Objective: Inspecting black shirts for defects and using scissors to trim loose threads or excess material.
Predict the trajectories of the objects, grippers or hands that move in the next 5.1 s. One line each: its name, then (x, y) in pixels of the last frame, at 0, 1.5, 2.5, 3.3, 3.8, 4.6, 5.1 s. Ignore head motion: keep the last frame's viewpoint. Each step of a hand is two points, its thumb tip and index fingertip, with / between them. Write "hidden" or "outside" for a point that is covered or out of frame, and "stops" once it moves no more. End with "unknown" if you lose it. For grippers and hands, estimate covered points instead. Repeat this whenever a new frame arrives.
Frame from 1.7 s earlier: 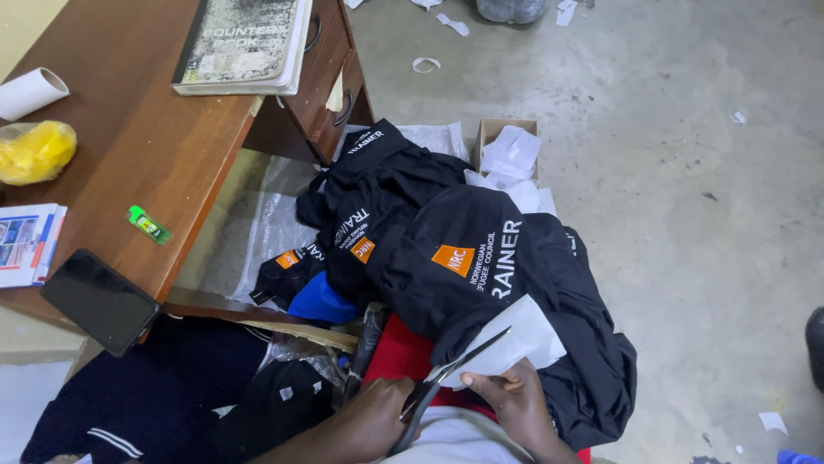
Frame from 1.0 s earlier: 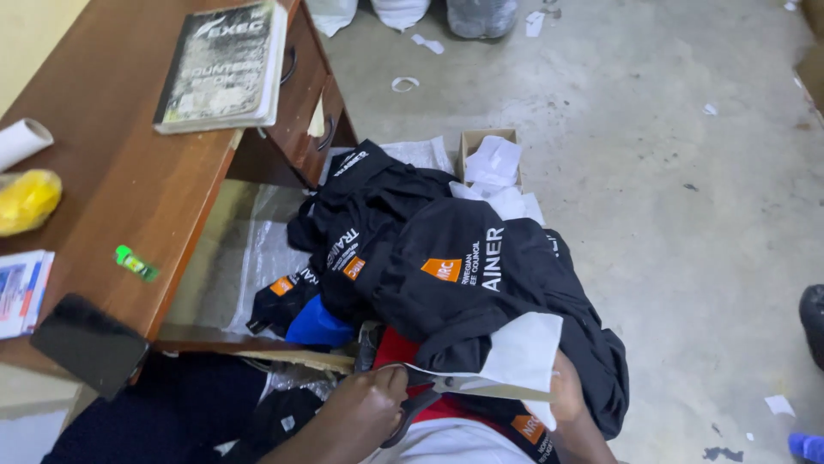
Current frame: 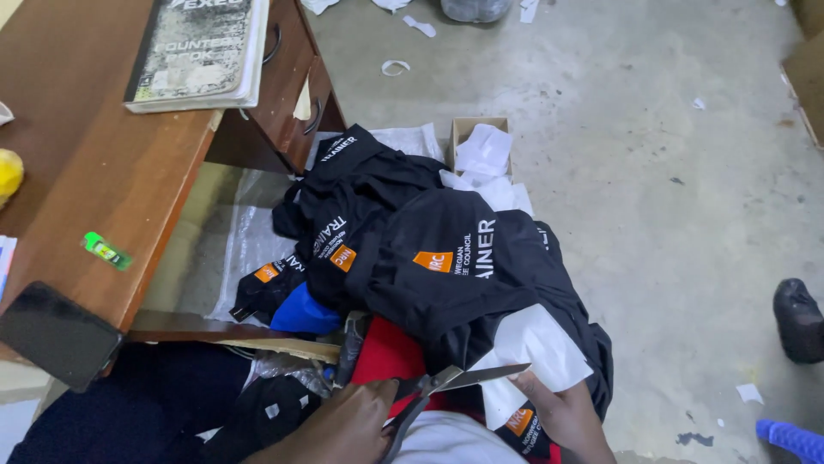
black-handled scissors: (435, 383) (419, 299) (452, 281) (415, 273) (416, 320) (421, 369) (427, 359)
small white backing scrap: (530, 358) (497, 356) (491, 363) (504, 336) (489, 330) (484, 322) (478, 341)
left hand: (383, 427)/(389, 404) (462, 362)/(452, 340) (465, 347)/(453, 341) (438, 336)/(434, 315) (423, 366)/(415, 359) (393, 438)/(383, 429) (406, 417)/(400, 406)
right hand: (518, 375)/(514, 355) (528, 363)/(520, 348) (501, 378)/(488, 369) (515, 311)/(488, 313) (487, 323)/(477, 312) (478, 316)/(473, 302) (465, 350)/(466, 333)

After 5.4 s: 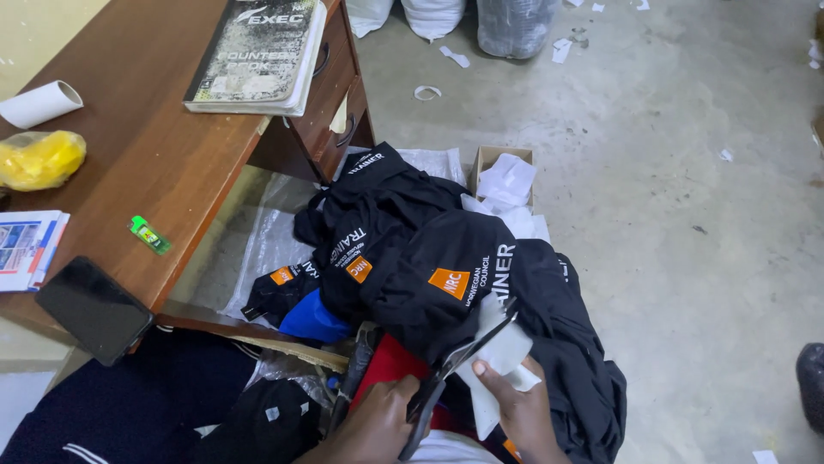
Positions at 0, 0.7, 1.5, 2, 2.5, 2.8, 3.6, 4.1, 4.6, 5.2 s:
black-handled scissors: (447, 369) (409, 389) (412, 394) (410, 390) (420, 385) (394, 357) (450, 293) (384, 288) (384, 244) (506, 307)
black NRC trainer shirt: (502, 309) (510, 315) (505, 313) (504, 310) (503, 308) (513, 308) (488, 285) (488, 285) (511, 301) (530, 328)
small white backing scrap: (500, 361) (519, 373) (491, 376) (488, 384) (465, 401) (502, 394) (528, 236) (528, 217) stops
left hand: (419, 421)/(414, 411) (352, 418)/(354, 406) (351, 443)/(360, 436) (362, 440)/(359, 438) (376, 430)/(379, 415) (406, 371)/(407, 365) (464, 333)/(467, 329) (397, 300)/(382, 301) (401, 267)/(390, 265) (506, 358)/(497, 339)
right hand: (481, 369)/(483, 354) (520, 353)/(509, 344) (484, 378)/(484, 353) (477, 383)/(502, 358) (453, 398)/(460, 385) (498, 397)/(489, 367) (541, 219)/(530, 229) (545, 223)/(536, 228) (495, 321)/(502, 294) (516, 314)/(499, 316)

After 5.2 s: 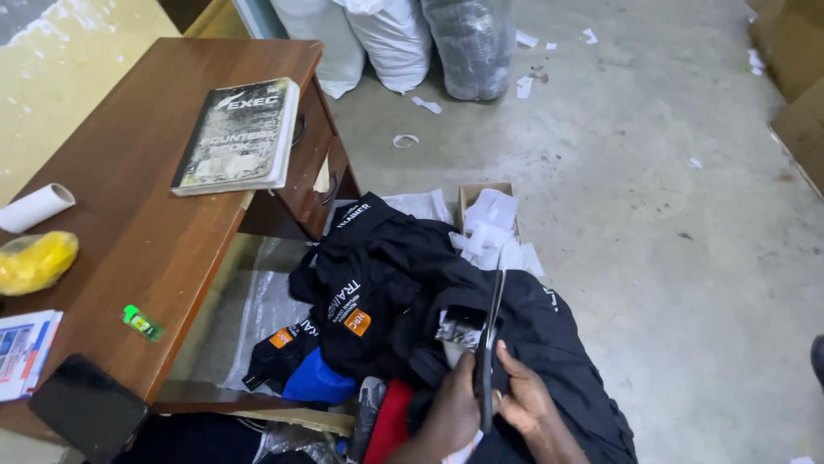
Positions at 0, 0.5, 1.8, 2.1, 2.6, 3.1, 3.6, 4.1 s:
black-handled scissors: (488, 342) (455, 330) (481, 327) (453, 322) (417, 298) (469, 372) (505, 340) (422, 291)
black NRC trainer shirt: (515, 361) (532, 363) (535, 391) (528, 383) (537, 385) (539, 386) (538, 379) (530, 388)
large white embroidery backing sheet: hidden hidden (539, 302) (569, 360) (533, 347) (535, 354) (546, 376) (546, 373)
left hand: (493, 394)/(483, 376) (482, 390)/(483, 376) (495, 370)/(491, 362) (479, 366)/(473, 360) (442, 363)/(444, 343) (487, 447)/(485, 426) (496, 388)/(501, 378) (466, 348)/(460, 327)
right hand: (504, 346)/(487, 350) (553, 348)/(512, 361) (566, 322)/(541, 299) (560, 357)/(544, 340) (577, 327)/(579, 324) (595, 330)/(571, 348) (572, 399)/(551, 378) (586, 368)/(578, 335)

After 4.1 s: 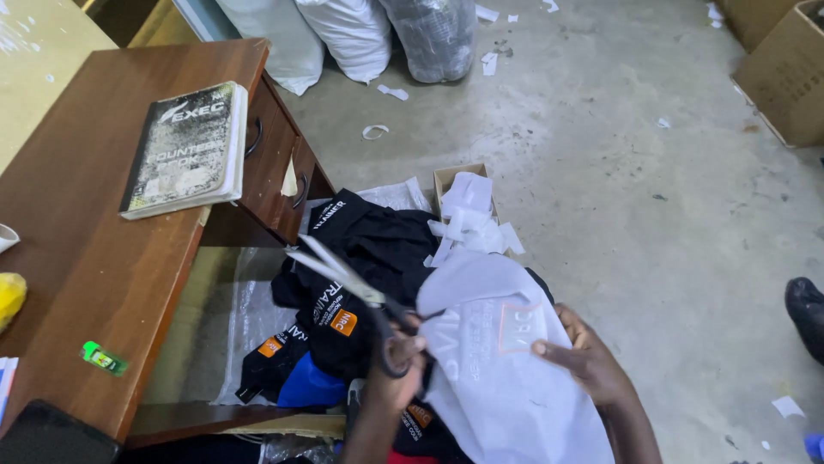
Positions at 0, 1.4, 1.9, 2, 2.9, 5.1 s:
black-handled scissors: (372, 298) (327, 346) (342, 297) (356, 284) (308, 226) (422, 408)
black NRC trainer shirt: (489, 380) (475, 390) (493, 389) (494, 386) (496, 389) (507, 394)
large white embroidery backing sheet: (505, 361) (481, 351) (489, 361) (496, 360) (464, 328) (456, 319)
left hand: (424, 348)/(417, 328) (410, 349)/(390, 334) (394, 334)/(390, 318) (395, 319)/(394, 300) (380, 310)/(371, 293) outside
right hand: (541, 350)/(533, 318) (528, 299)/(564, 246) (469, 380)/(476, 331) (424, 457)/(437, 381) (548, 404)/(568, 387) (502, 272)/(519, 282)

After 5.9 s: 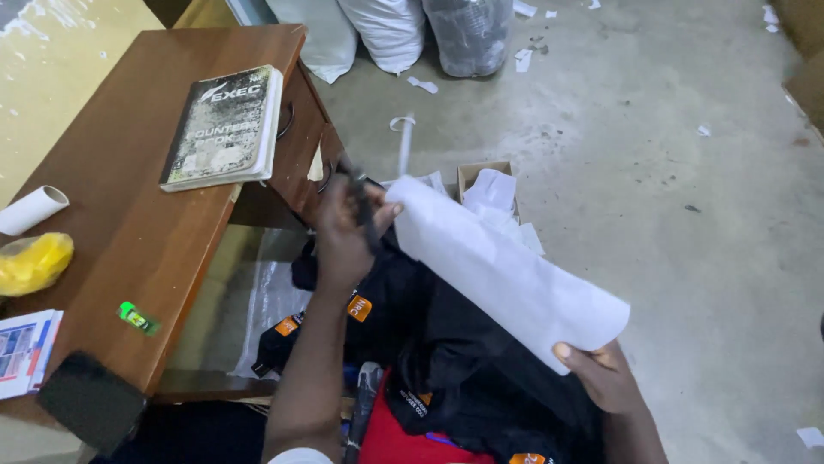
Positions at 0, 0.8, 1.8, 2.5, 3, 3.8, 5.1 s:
black-handled scissors: (359, 200) (345, 260) (444, 286) (429, 411) (451, 381) (441, 338) (394, 292)
black NRC trainer shirt: (496, 367) (499, 385) (531, 388) (501, 364) (507, 366) (510, 373) (519, 388)
large white embroidery backing sheet: (509, 277) (486, 308) (521, 297) (499, 258) (498, 267) (488, 271) (481, 287)
left hand: (398, 212)/(377, 199) (395, 283)/(380, 276) (459, 320)/(456, 298) outside (456, 442)/(465, 444) (454, 388)/(458, 389) (412, 345)/(429, 333)
right hand: (564, 355)/(558, 308) (524, 443)/(531, 356) (508, 367)/(512, 338) (492, 275)/(469, 270) (491, 318)/(478, 305) (489, 349)/(479, 331) (474, 359)/(477, 332)

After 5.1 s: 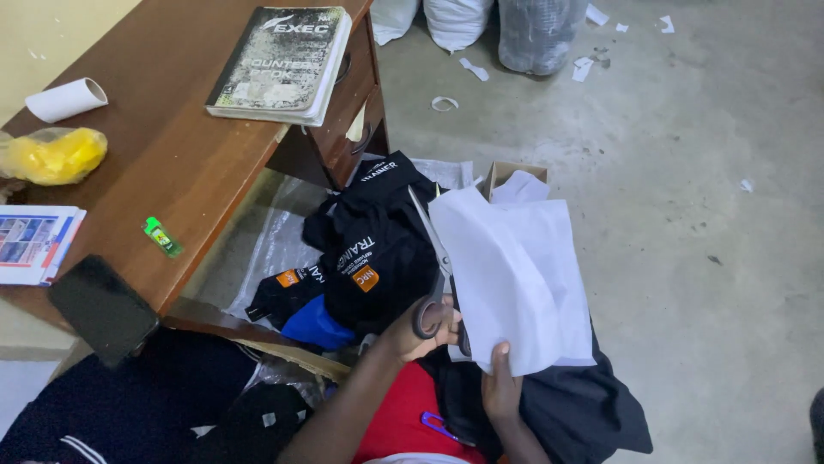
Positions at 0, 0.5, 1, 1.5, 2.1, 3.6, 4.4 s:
black-handled scissors: (444, 264) (402, 243) (425, 255) (181, 182) (364, 222) (482, 333) (445, 357)
black NRC trainer shirt: (541, 387) (537, 377) (539, 375) (529, 375) (540, 375) (552, 378) (528, 365)
large white embroidery backing sheet: (525, 281) (522, 274) (529, 266) (517, 285) (512, 277) (528, 290) (536, 299)
folded white backing strip: (483, 277) (458, 275) (470, 286) (181, 145) (206, 168) stops
left hand: (452, 320)/(469, 312) (438, 286)/(436, 267) (461, 295)/(443, 294) (202, 166)/(215, 166) (384, 271)/(381, 265) (468, 377)/(475, 353) (429, 419)/(442, 404)
right hand: (503, 348)/(508, 323) (494, 344)/(502, 323) (534, 331)/(501, 307) (517, 335)/(478, 357) (490, 375)/(512, 346) (462, 385)/(467, 351) (528, 345)/(516, 332)

